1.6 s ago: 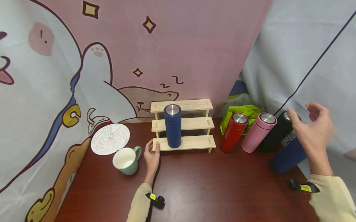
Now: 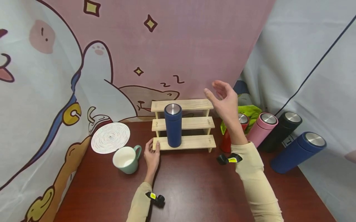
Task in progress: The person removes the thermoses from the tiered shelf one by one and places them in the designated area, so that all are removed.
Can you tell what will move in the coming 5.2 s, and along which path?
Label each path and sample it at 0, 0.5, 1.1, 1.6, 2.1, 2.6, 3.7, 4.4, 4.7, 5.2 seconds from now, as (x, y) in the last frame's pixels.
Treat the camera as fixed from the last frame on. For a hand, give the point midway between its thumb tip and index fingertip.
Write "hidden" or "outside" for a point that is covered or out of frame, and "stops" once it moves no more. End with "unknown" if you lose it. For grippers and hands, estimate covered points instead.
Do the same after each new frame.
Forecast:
dark blue thermos with steel cap: (174, 125) (174, 125) (174, 126) (175, 126) (183, 126) (195, 127) (227, 134) (246, 145) (251, 149) (263, 152)
right hand: (215, 87) (190, 98) (177, 109) (176, 113) (188, 112) (202, 112) (237, 120) (259, 131) (266, 135) (277, 139)

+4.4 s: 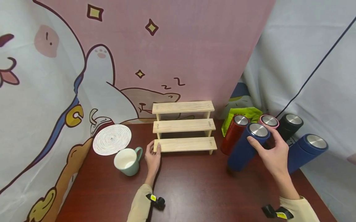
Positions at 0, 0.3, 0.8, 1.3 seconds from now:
dark blue thermos with steel cap: (247, 147) (252, 151) (264, 154) (269, 156)
right hand: (260, 132) (266, 136) (278, 141) (286, 143)

